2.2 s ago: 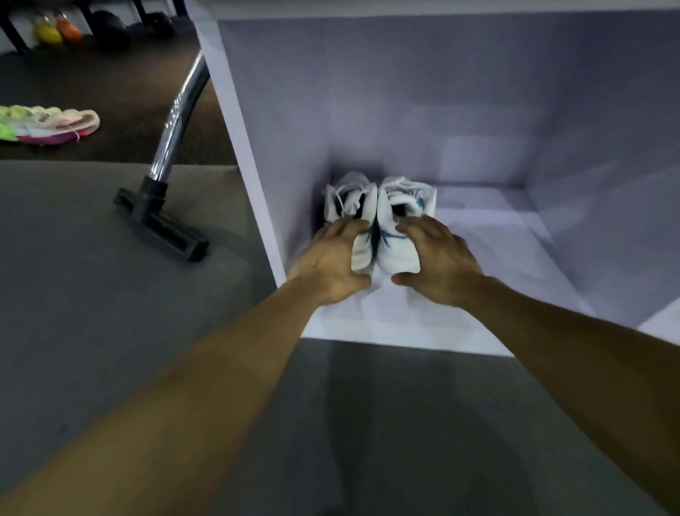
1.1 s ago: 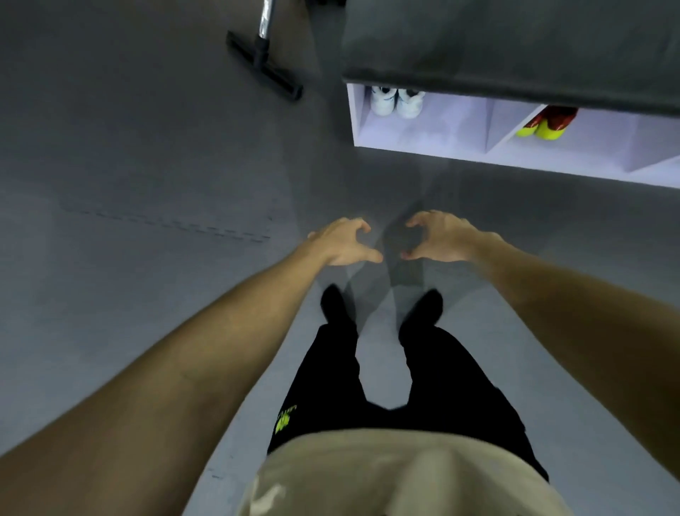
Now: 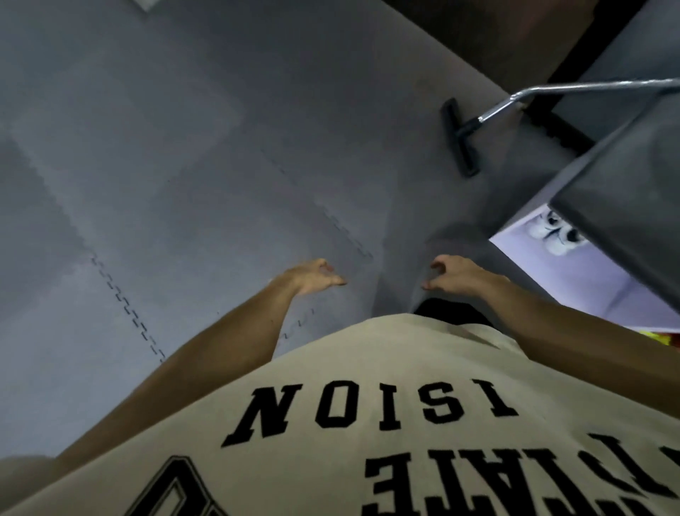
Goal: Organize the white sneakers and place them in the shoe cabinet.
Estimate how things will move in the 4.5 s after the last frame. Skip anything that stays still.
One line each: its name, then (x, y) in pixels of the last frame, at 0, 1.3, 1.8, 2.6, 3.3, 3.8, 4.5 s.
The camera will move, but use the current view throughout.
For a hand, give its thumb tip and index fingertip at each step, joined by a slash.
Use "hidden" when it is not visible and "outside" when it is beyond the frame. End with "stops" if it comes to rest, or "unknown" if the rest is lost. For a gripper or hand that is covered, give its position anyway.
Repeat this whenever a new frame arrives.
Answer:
left hand: (347, 280)/(331, 270) outside outside outside outside outside outside
right hand: (419, 286)/(430, 267) outside outside outside outside outside outside

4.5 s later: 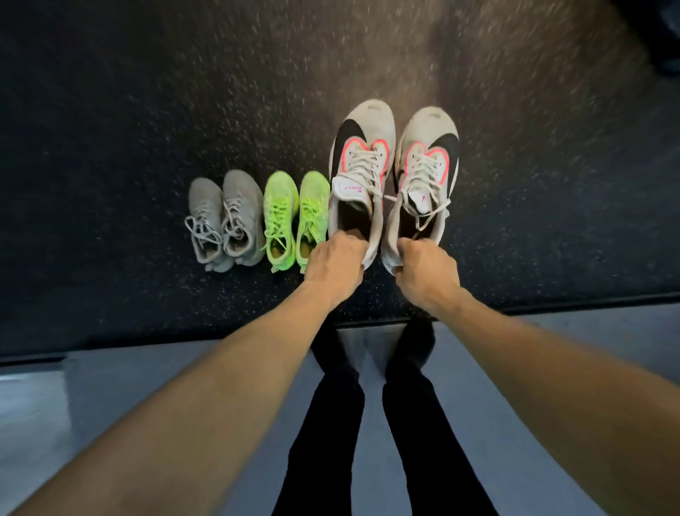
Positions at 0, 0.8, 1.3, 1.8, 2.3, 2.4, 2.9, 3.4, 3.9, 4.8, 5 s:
white sneaker with black and pink trim (left shoe): (360, 181) (236, 34) hidden hidden hidden hidden hidden hidden hidden hidden hidden
white sneaker with black and pink trim (right shoe): (423, 186) (667, 66) hidden hidden hidden hidden hidden hidden hidden hidden hidden
left hand: (359, 264)/(357, 255) outside/(256, 436) unknown
right hand: (403, 265)/(400, 258) outside unknown

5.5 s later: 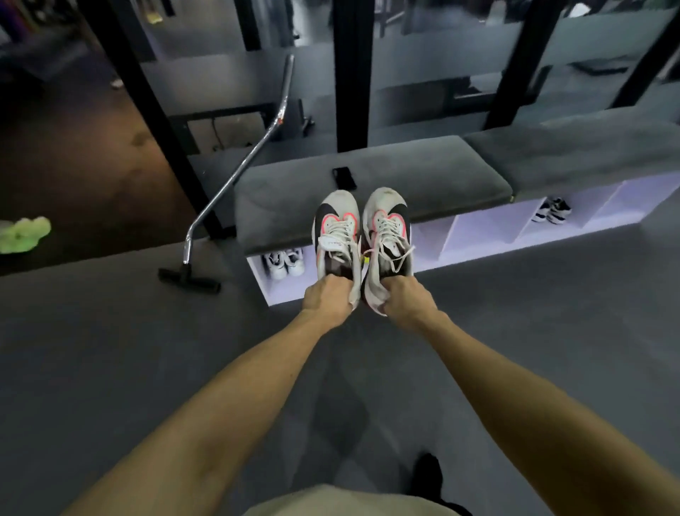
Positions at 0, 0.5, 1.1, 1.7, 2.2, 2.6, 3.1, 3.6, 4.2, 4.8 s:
white sneaker with black and pink trim (left shoe): (338, 245) (341, 213) (336, 235) (333, 302) (332, 302) (323, 289) (317, 258) (316, 252) (317, 254) (317, 258)
white sneaker with black and pink trim (right shoe): (388, 244) (393, 201) (373, 223) (358, 295) (354, 299) (343, 284) (337, 254) stops
left hand: (352, 302)/(348, 302) (366, 261)/(360, 262) (358, 275)/(355, 276) (348, 329)/(346, 328) (344, 326)/(340, 323) (333, 310)/(330, 306) (327, 277)/(326, 274) (325, 267)/(323, 260) (326, 274)/(321, 256) (335, 290)/(326, 272)
right hand: (378, 301)/(386, 302) (402, 257)/(403, 252) (380, 268)/(383, 265) (362, 324)/(364, 321) (356, 321)/(356, 319) (345, 306)/(346, 301) (338, 273)/(338, 270) (334, 265)/(333, 259) (332, 268)/(329, 255) (343, 283)/(339, 266)

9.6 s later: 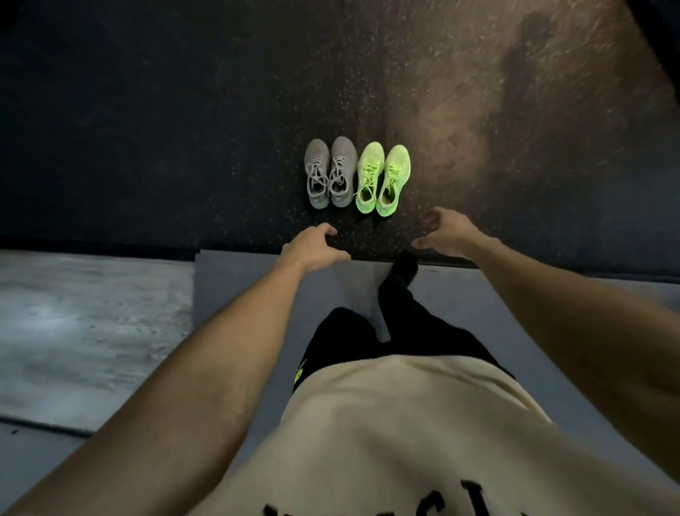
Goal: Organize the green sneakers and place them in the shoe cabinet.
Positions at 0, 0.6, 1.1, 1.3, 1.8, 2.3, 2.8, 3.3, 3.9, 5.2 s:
neon green sneaker (left shoe): (369, 177) (369, 177) (369, 173) (369, 173) (367, 175) (365, 140) (364, 105) (434, 123) (522, 298) outside
neon green sneaker (right shoe): (393, 180) (393, 180) (394, 177) (395, 177) (396, 179) (410, 146) (424, 117) (496, 151) (539, 376) outside
left hand: (353, 257)/(337, 234) (355, 206)/(351, 190) (365, 210)/(366, 204) (363, 207)/(365, 206) (359, 207)/(362, 208) (352, 189)/(359, 188) (346, 170)/(351, 168) (399, 192)/(409, 191) (437, 333)/(443, 333) outside
right hand: (410, 245)/(424, 223) (383, 198)/(394, 185) (380, 212)/(386, 203) (378, 211)/(384, 208) (383, 208)/(382, 207) (388, 193)/(390, 191) (385, 179)/(393, 179) (440, 216)/(447, 215) (449, 388)/(444, 400) outside

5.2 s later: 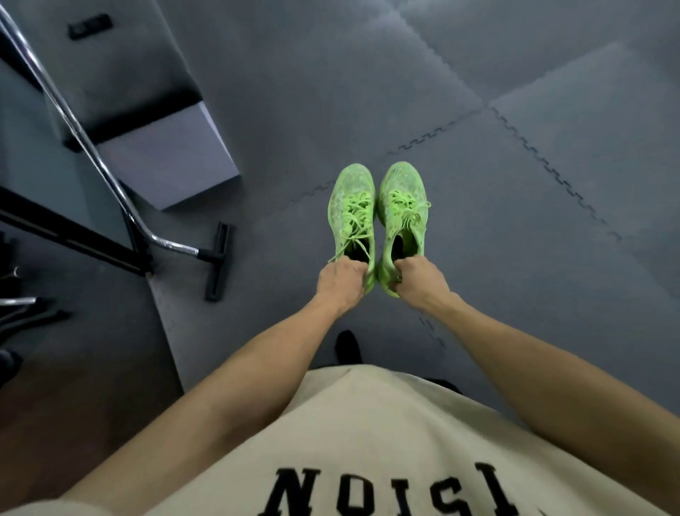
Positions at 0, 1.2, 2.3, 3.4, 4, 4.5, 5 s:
neon green sneaker (left shoe): (353, 223) outside outside outside outside outside outside
neon green sneaker (right shoe): (404, 222) outside outside outside outside outside outside
left hand: (356, 279)/(358, 278) outside outside outside outside outside outside
right hand: (398, 280)/(404, 282) outside outside outside outside outside outside

